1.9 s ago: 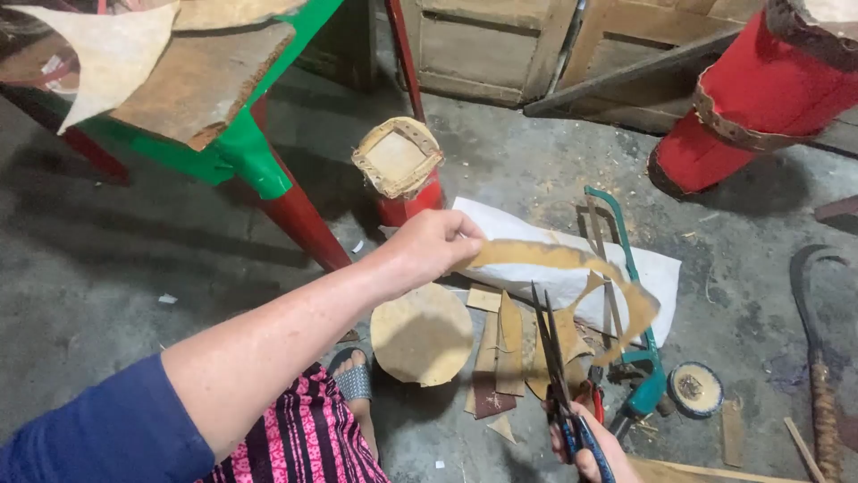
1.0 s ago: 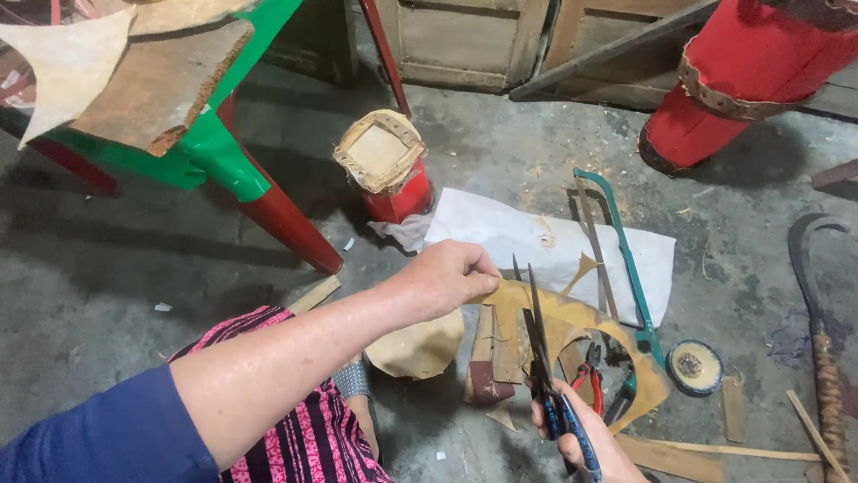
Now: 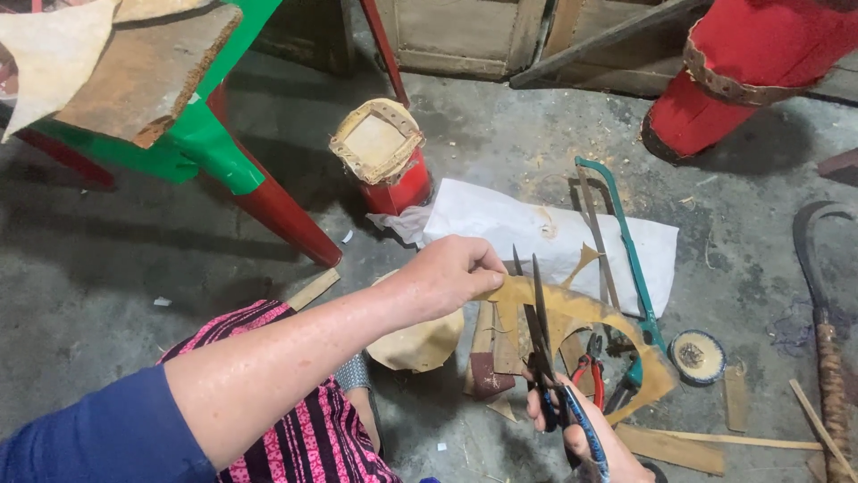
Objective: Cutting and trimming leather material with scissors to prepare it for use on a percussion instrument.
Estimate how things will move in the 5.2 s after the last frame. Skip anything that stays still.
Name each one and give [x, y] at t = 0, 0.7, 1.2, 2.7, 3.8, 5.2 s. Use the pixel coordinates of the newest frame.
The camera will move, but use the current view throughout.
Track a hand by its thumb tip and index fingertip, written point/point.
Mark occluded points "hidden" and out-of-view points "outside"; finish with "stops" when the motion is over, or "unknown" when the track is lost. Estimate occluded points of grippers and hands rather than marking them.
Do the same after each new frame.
black scissors with blue-wrapped handles: [544, 365] [540, 365] [540, 371] [531, 380] stops
tan leather strip: [552, 298] [548, 299] [517, 300] [541, 324] [507, 318] [508, 322]
left hand: [499, 277]/[500, 286] [497, 278]/[499, 288] [503, 285]/[503, 293] [497, 303]/[497, 312] [462, 311]/[448, 322] [474, 317]/[458, 332]
right hand: [557, 407]/[528, 373] [570, 380]/[534, 378] [525, 403]/[519, 392] [532, 408]/[506, 393] [546, 409]/[508, 397] [547, 405]/[508, 402]

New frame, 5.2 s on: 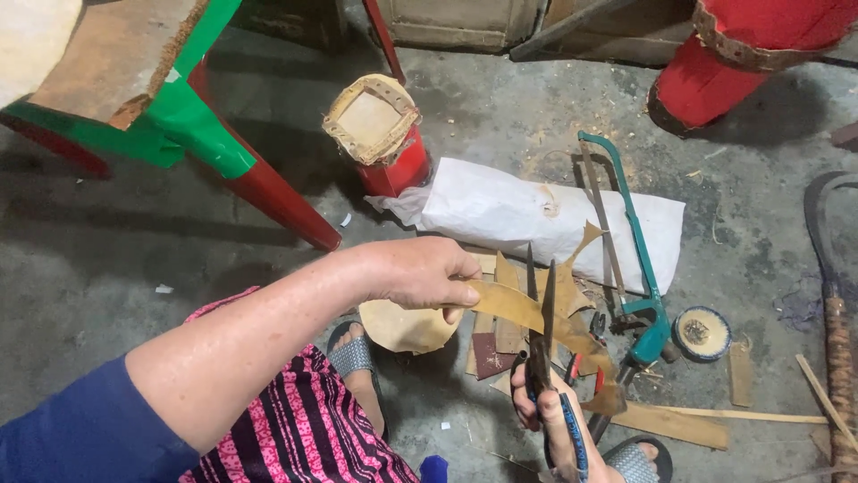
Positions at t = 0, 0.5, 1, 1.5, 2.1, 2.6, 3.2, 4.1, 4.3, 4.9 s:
tan leather strip: [507, 302] [504, 299] [504, 299] [499, 287] [493, 295] [496, 292] [494, 292] [492, 298] [507, 282] [464, 245]
left hand: [472, 297]/[456, 313] [467, 295]/[446, 299] [469, 294]/[450, 301] [465, 281]/[448, 293] [460, 288]/[443, 295] [466, 284]/[447, 295] [465, 283]/[448, 295] [461, 291]/[441, 298] [487, 263]/[479, 268] [523, 290]/[515, 297]
right hand: [548, 384]/[509, 382] [556, 398]/[501, 367] [546, 389]/[512, 383] [565, 396]/[502, 366] [566, 402]/[500, 382] [549, 396]/[507, 374] [548, 397]/[504, 389] [544, 396]/[502, 390] [546, 391]/[501, 368] [499, 402]/[514, 364]

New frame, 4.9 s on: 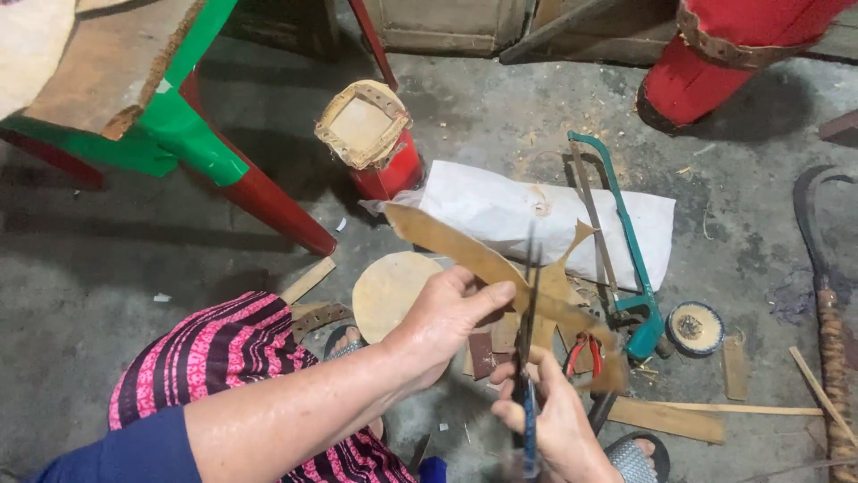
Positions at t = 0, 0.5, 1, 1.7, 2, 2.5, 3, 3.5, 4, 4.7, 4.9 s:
black scissors with blue-wrapped handles: [524, 349] [519, 339] [520, 340] [521, 342] [519, 347] [542, 340] [548, 351] [516, 334] [434, 285] stops
tan leather strip: [453, 244] [438, 226] [443, 237] [450, 248] [455, 250] [437, 251] [370, 272] [398, 309] [404, 277] [382, 264] [382, 265]
left hand: [511, 286]/[504, 294] [490, 250]/[485, 259] [495, 258]/[487, 272] [499, 275]/[488, 290] [505, 289]/[495, 306] [486, 283]/[469, 301] [413, 289]/[423, 299] [443, 321]/[450, 331] [429, 297]/[440, 314] [353, 289]/[352, 273] [352, 292]/[352, 276]
right hand: [491, 398]/[507, 361] [529, 393]/[494, 357] [501, 383]/[508, 390] [519, 373]/[520, 362] [523, 379]/[498, 378] [542, 362]/[519, 375] [545, 370]/[570, 380] [530, 336]/[550, 327] [462, 266]/[460, 260] [436, 242]/[428, 234] [439, 248]/[427, 236]

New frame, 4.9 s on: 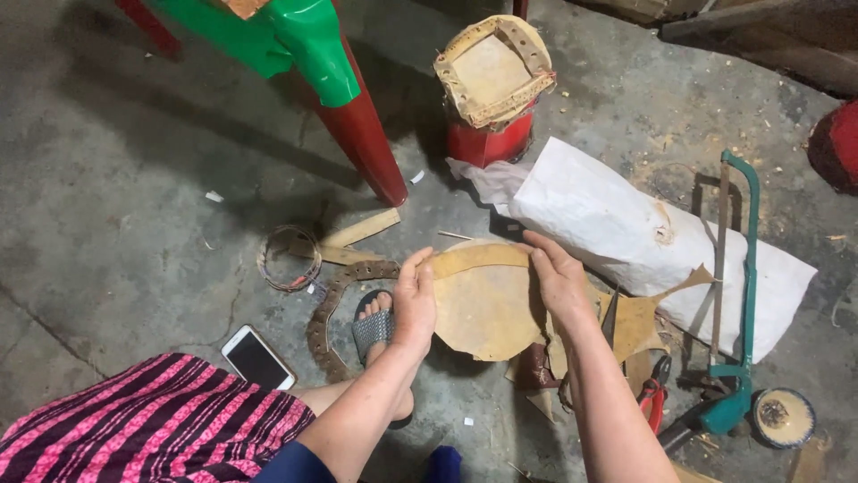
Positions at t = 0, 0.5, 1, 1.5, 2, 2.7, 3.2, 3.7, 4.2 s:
mottled pale leather strip: [578, 308] [578, 308] [586, 299] [562, 297] [530, 303] [532, 299] stops
left hand: [425, 266]/[427, 248] [414, 255]/[400, 236] [427, 250]/[426, 225] [445, 254]/[454, 234] [453, 265]/[465, 247] [431, 264]/[436, 245] [426, 249]/[430, 219] [440, 253]/[445, 227] [429, 247]/[435, 219]
right hand: [540, 251]/[528, 230] [636, 315]/[639, 312] [581, 320]/[596, 324] [567, 287]/[577, 287] [528, 302]/[543, 273] [538, 282]/[542, 270] [601, 339]/[613, 339] [593, 361]/[615, 364] [553, 341]/[561, 344]

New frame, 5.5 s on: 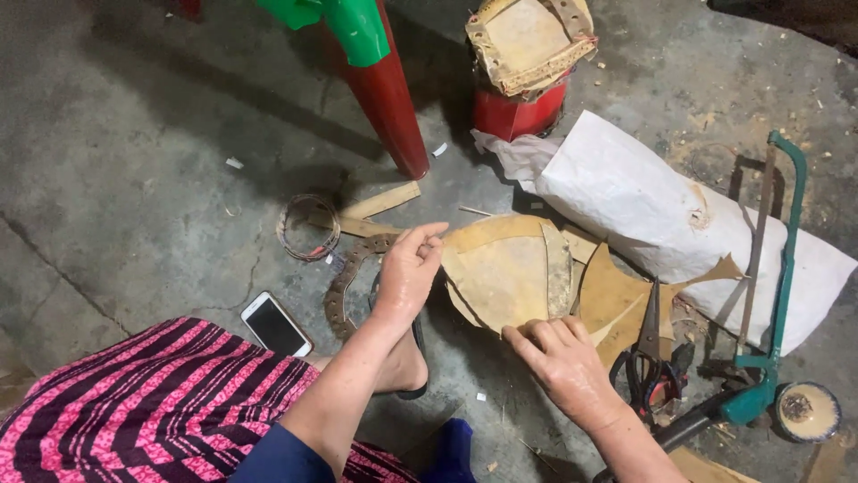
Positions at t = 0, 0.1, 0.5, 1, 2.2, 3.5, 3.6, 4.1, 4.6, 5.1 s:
long curved leather offcut: [516, 326] [511, 327] [504, 323] [684, 249] [580, 285] [600, 275] [585, 268] [499, 311] [495, 312] [490, 333]
left hand: [433, 251]/[447, 228] [431, 251]/[445, 229] [432, 240]/[438, 220] [441, 237]/[444, 230] [445, 251]/[442, 253] [446, 254]/[444, 254] [442, 248]/[438, 243] [438, 251]/[434, 249] [451, 263]/[440, 245] [451, 269]/[449, 260]
right hand: [540, 339]/[510, 328] [542, 338]/[507, 328] [542, 333]/[508, 329] [673, 288]/[684, 282] [571, 303]/[573, 311] [575, 289]/[585, 293] [590, 292]/[590, 292] [509, 330]/[515, 307] [504, 328]/[507, 308] [484, 353]/[501, 329]

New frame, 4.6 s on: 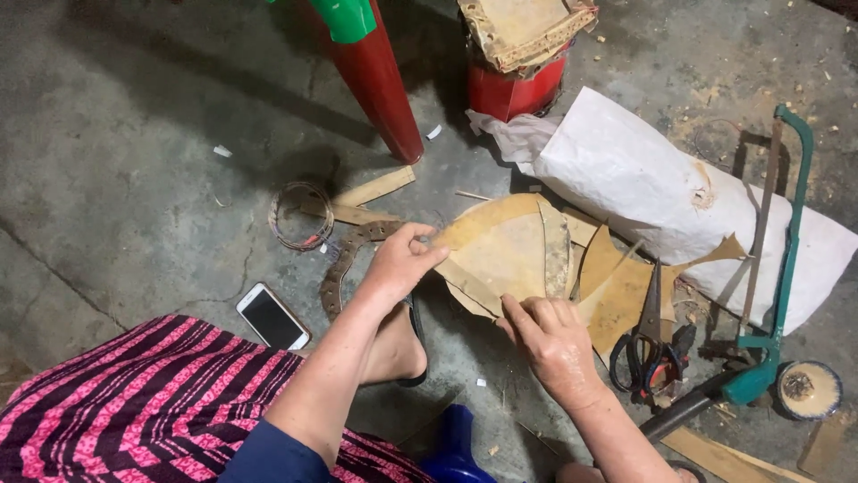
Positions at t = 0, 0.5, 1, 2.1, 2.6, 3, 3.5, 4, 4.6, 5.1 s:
long curved leather offcut: [493, 301] [488, 323] [506, 335] [497, 333] [480, 339] [492, 320] stops
left hand: [446, 251]/[435, 232] [446, 258]/[444, 249] [448, 250]/[445, 238] [430, 262]/[409, 203] [394, 260]/[391, 274] [422, 262]/[408, 215] [429, 250]/[391, 210] [425, 250]/[409, 217] [424, 247]/[411, 219] [433, 249]/[422, 227]
right hand: [502, 317]/[505, 297] [482, 343]/[499, 319] [544, 359]/[551, 319] [564, 318]/[564, 326] [561, 320]/[557, 326] [564, 314]/[564, 327] [565, 310]/[565, 327] [568, 306]/[570, 308] [572, 311]/[579, 292] [577, 309]/[587, 295]

